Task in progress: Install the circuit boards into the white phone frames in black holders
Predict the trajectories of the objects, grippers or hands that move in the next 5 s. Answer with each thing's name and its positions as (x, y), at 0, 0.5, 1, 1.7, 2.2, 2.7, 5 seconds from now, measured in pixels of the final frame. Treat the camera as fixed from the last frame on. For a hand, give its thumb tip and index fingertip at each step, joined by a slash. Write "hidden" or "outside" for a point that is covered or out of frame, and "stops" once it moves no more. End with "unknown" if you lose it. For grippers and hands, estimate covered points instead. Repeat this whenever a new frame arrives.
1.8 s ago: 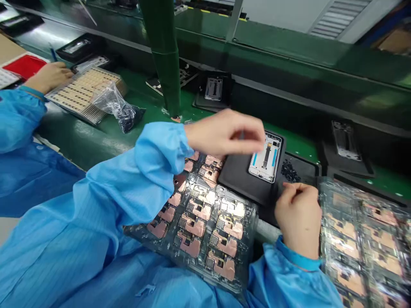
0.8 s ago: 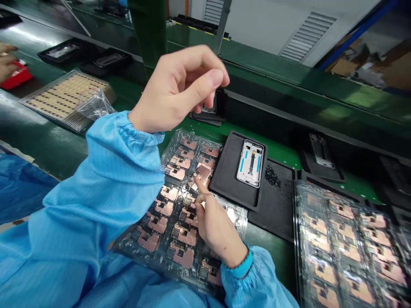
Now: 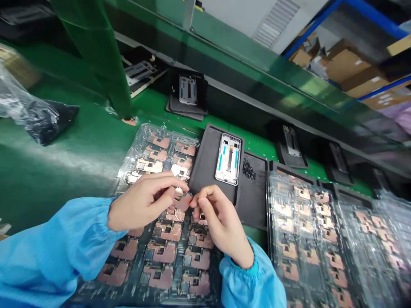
black holder with white phone frame: (220, 164) (220, 164) (220, 164) (220, 164) (221, 166) (200, 194) (244, 142)
copper-covered circuit board: (182, 200) (178, 203) (176, 203) (179, 206) (292, 189) (269, 180) (271, 127)
left hand: (176, 189)/(187, 191) (179, 189)/(186, 189) (175, 198)/(189, 193) (183, 192)/(187, 184) (229, 186)/(228, 185) (215, 195)/(221, 183) (214, 155)/(256, 153)
right hand: (203, 197)/(200, 204) (190, 198)/(190, 207) (185, 203)/(185, 208) (190, 201)/(190, 210) (306, 193)/(288, 179) (286, 181)/(271, 173) (278, 196)/(274, 187)

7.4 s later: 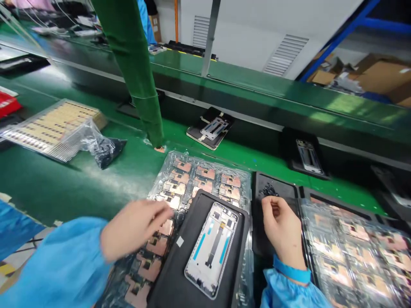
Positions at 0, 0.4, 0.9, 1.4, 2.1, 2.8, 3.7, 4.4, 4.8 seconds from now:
copper-covered circuit board: (164, 226) (191, 191) (228, 217) (225, 221) (250, 219) (227, 214) (225, 217) (225, 211) (227, 213)
left hand: (170, 212)/(171, 213) (194, 190)/(194, 184) (227, 207)/(230, 204) (228, 209)/(229, 209) (241, 216)/(237, 210) (215, 267)/(229, 260) (216, 259)/(231, 259) (220, 258)/(232, 253) unknown
right hand: (264, 200)/(262, 202) (259, 212)/(251, 216) (239, 216)/(238, 222) (236, 217)/(233, 226) (257, 227)/(257, 217) (221, 222)/(219, 210) (220, 224)/(217, 210) (222, 223)/(216, 211) (242, 222)/(233, 201)

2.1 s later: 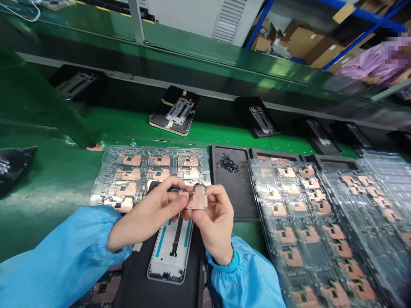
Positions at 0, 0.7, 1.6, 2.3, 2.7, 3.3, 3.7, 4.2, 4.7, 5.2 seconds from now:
black holder with white phone frame: (167, 250) (167, 250) (167, 250) (167, 250) (167, 250) (157, 232) (154, 239) (162, 111) (169, 111) (175, 110)
taped black holder with white phone frame: (176, 111) (176, 111) (176, 111) (176, 111) (176, 111) (176, 111) (176, 111) (176, 111) (176, 111) (223, 118)
copper-covered circuit board: (196, 198) (181, 198) (182, 201) (179, 196) (181, 196) (186, 194) (185, 191) (171, 86) (171, 90) (172, 94)
left hand: (188, 198)/(187, 191) (172, 257)/(187, 242) (172, 249)/(188, 241) (175, 247)/(189, 235) unknown
right hand: (198, 207)/(205, 193) (176, 207)/(173, 197) (178, 209)/(173, 197) (177, 209)/(172, 197) (198, 199)/(186, 182) (212, 187)/(208, 177) (207, 196)/(202, 191) (228, 179)/(225, 178) (220, 169)/(217, 170) (238, 170)/(238, 173)

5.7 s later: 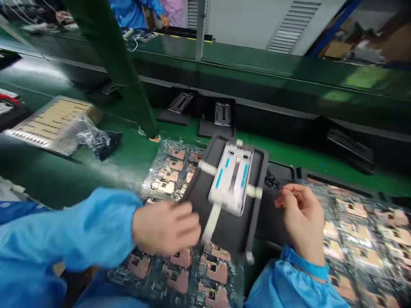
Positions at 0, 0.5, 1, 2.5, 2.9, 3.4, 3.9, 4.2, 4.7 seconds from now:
taped black holder with white phone frame: (226, 195) (201, 237) stops
copper-covered circuit board: (162, 186) (162, 186) (195, 207) (190, 221) (230, 201) (237, 196) (212, 200) stops
left hand: (195, 226)/(197, 223) (161, 192)/(166, 182) (190, 197)/(195, 191) (190, 213)/(196, 208) (220, 192)/(214, 188) (205, 231)/(214, 224) (197, 255)/(212, 258) (196, 255)/(213, 260) (197, 250)/(213, 253)
right hand: (282, 189)/(281, 189) (230, 198)/(225, 192) (214, 203)/(221, 200) (198, 220)/(205, 217) (227, 212)/(239, 197) (244, 195)/(234, 186) (208, 214)/(205, 199) (209, 214)/(204, 199) (210, 210)/(203, 197)

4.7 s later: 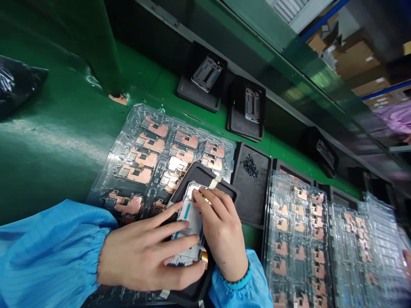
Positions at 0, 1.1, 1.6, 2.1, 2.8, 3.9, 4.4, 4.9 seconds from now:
taped black holder with white phone frame: (191, 231) hidden (322, 129) (320, 145) (315, 149) stops
copper-covered circuit board: (200, 193) hidden (347, 110) hidden hidden hidden hidden hidden
copper-covered circuit board: hidden hidden hidden hidden (122, 204) (167, 211) (165, 215) (264, 189)
right hand: (200, 206)/(192, 191) (253, 179)/(251, 179) (264, 181)/(259, 184) (257, 184)/(248, 180) (221, 192)/(222, 188) (181, 210)/(188, 207) (183, 213)/(187, 209) (269, 199)/(263, 188)

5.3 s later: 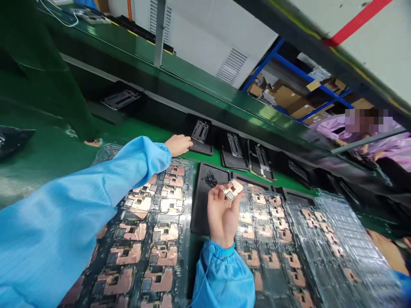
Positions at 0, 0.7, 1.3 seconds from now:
black holder with white phone frame: (200, 135) (133, 248) (127, 249)
copper-covered circuit board: (232, 190) (198, 190) (151, 205)
left hand: (197, 151)/(195, 147) outside (134, 260)/(148, 250)
right hand: (246, 189)/(232, 185) (206, 189)/(198, 182) (159, 212)/(153, 203)

